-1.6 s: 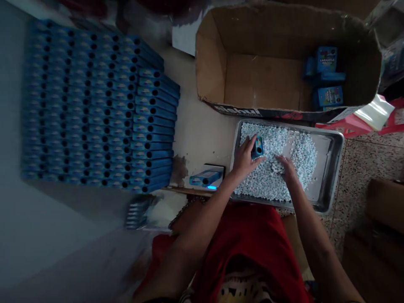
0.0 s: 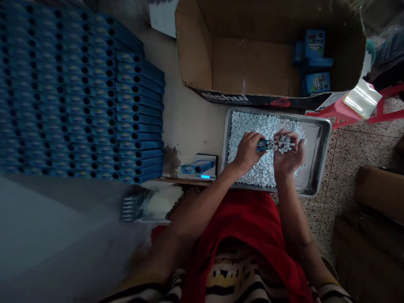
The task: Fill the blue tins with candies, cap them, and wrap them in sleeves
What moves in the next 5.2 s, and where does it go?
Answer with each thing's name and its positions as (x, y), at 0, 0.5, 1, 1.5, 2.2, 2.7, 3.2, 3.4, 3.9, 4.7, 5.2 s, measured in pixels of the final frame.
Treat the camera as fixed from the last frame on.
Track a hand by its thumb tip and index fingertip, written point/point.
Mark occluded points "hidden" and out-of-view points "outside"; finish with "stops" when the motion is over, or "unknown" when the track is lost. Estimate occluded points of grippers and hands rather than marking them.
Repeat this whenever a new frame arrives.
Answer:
blue candy tin: (263, 146) (267, 147) (250, 150) (258, 154) (262, 145) (255, 150) (261, 151) (255, 146) (249, 148) (256, 150) (244, 148)
handful of white candies: (283, 144) (277, 147) (278, 151) (279, 156) (278, 152) (277, 151) (279, 150) (288, 151) hidden hidden hidden
left hand: (263, 150)/(264, 142) (266, 151)/(268, 142) (255, 155)/(253, 145) (260, 157)/(263, 149) (264, 151)/(265, 140) (253, 154)/(257, 146) (260, 152)/(264, 146) (257, 150)/(261, 143) (252, 154)/(253, 143) (258, 154)/(260, 147) (253, 155)/(250, 143)
right hand: (304, 137)/(288, 138) (291, 153)/(280, 144) (269, 152)/(273, 143) (294, 146)/(283, 151) (268, 159)/(272, 150) (281, 142)/(278, 144) (292, 142)/(284, 151) (299, 140)/(295, 144) (273, 156)/(277, 156) (264, 157)/(255, 149) (280, 158)/(284, 154)

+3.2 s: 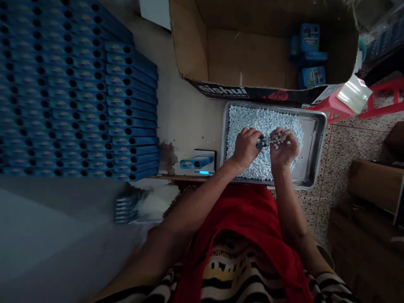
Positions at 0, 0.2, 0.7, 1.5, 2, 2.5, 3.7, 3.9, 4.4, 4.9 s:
blue candy tin: (261, 142) (256, 137) (250, 140) (258, 142) (247, 140) (252, 150) (245, 156) (245, 156) (250, 149) (252, 148)
handful of white candies: (279, 141) (287, 143) hidden hidden hidden hidden hidden hidden hidden hidden
left hand: (260, 144)/(263, 139) (256, 143)/(260, 136) (252, 148)/(253, 136) (257, 147)/(260, 140) (252, 148)/(249, 136) (254, 155)/(254, 145) (242, 163)/(245, 154) (247, 160)/(248, 152) (251, 156)/(251, 147) (255, 154)/(253, 144)
right hand: (291, 131)/(284, 141) (297, 132)/(293, 136) (272, 148)/(276, 148) (264, 149)/(255, 141) (278, 150)/(282, 147) (258, 152)/(249, 151) (253, 161)/(257, 155) (253, 162)/(249, 156) (261, 147)/(263, 141) (265, 135)/(261, 145)

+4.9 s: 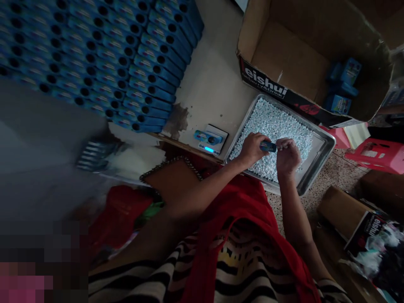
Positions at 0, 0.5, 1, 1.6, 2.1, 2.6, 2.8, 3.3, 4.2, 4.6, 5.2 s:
blue candy tin: (208, 138) (208, 138) (208, 138) (211, 139) (269, 147) (235, 143) (206, 138) (209, 132) (209, 132) (209, 132) (240, 146)
blue candy tin: (268, 146) (266, 140) (231, 109) (221, 109) stops
handful of white candies: hidden hidden hidden (281, 146) (292, 151) (288, 157) (283, 158) (279, 158) (274, 160) hidden hidden
left hand: (267, 153)/(270, 144) (265, 146)/(268, 138) (231, 114)/(234, 106) (206, 142)/(216, 136) (265, 148)/(271, 144) (231, 146)/(236, 138) (201, 143)/(211, 133) (165, 154)/(161, 143) (186, 142)/(184, 127) (212, 139)/(211, 126) (235, 149)/(248, 146)
right hand: (293, 141)/(285, 148) (284, 134)/(277, 133) (265, 146)/(276, 137) (285, 138)/(282, 143) (305, 142)/(292, 149) (289, 153)/(289, 152) (286, 156)/(284, 152) (281, 153)/(282, 151) (273, 153)/(276, 152) (275, 149)/(276, 145) (255, 138)/(250, 140)

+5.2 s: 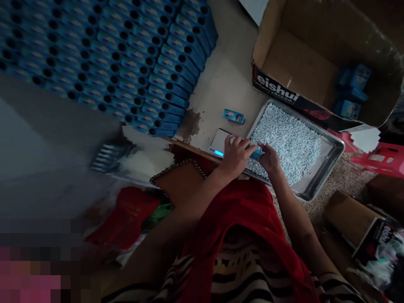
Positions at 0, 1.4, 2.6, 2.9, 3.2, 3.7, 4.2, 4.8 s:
blue candy tin: (252, 151) (216, 140) (216, 140) (216, 140) (216, 140) (216, 140) (221, 139) (188, 117)
blue candy tin: (234, 116) (234, 116) (234, 116) (234, 116) (234, 116) (234, 116) (235, 115) (217, 138)
left hand: (248, 153)/(260, 151) (177, 158)/(173, 149) (186, 167)/(191, 158) (185, 167)/(190, 157) (199, 154)/(200, 144) (213, 148)/(214, 130) (218, 143)/(226, 136) (190, 123)/(188, 111)
right hand: (265, 143)/(260, 145) (245, 151)/(244, 149) (221, 144)/(223, 141) (225, 143)/(226, 137) (257, 144)/(262, 141) (248, 117)/(251, 112) (235, 115)/(245, 115) (222, 140)/(229, 139)

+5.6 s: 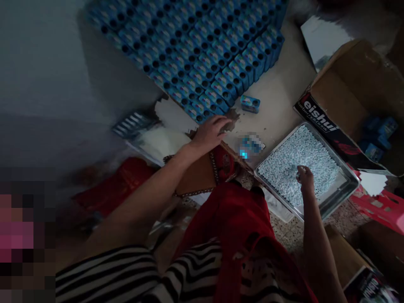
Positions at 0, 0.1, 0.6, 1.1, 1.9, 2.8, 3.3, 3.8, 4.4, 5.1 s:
blue candy tin: (251, 146) (251, 146) (251, 146) (251, 146) (251, 146) (289, 168) (294, 172) (297, 169) (288, 166) (256, 150)
left hand: (226, 134)/(232, 122) (220, 139)/(225, 125) (223, 144)/(224, 131) (226, 147)/(229, 137) (237, 145)/(238, 128) (289, 172)/(294, 176) (287, 173)/(296, 173) (293, 174)/(294, 169) (287, 171)/(287, 162) (255, 155)/(250, 145)
right hand: (297, 166)/(299, 169) (303, 166)/(303, 170) (297, 168)/(298, 167) (275, 157)/(277, 157) (265, 155)/(267, 153) unknown

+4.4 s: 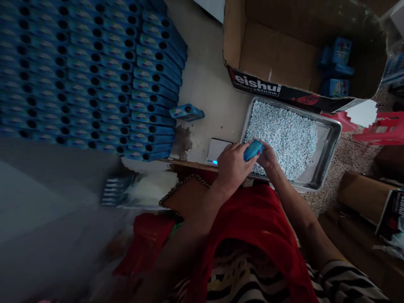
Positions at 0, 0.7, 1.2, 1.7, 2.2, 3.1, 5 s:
blue candy tin: (252, 151) (218, 151) (210, 147) (210, 147) (210, 147) (210, 147) hidden
left hand: (254, 156)/(250, 146) (221, 156)/(212, 148) (203, 158)/(195, 145) (187, 189)/(180, 179) (190, 186)/(185, 176) (197, 173)/(194, 164) unknown
right hand: (256, 140)/(254, 139) (261, 144)/(259, 142) (234, 153)/(235, 150) (209, 145)/(213, 143) (207, 145)/(211, 141) (226, 141)/(233, 140) (340, 73)/(348, 67)

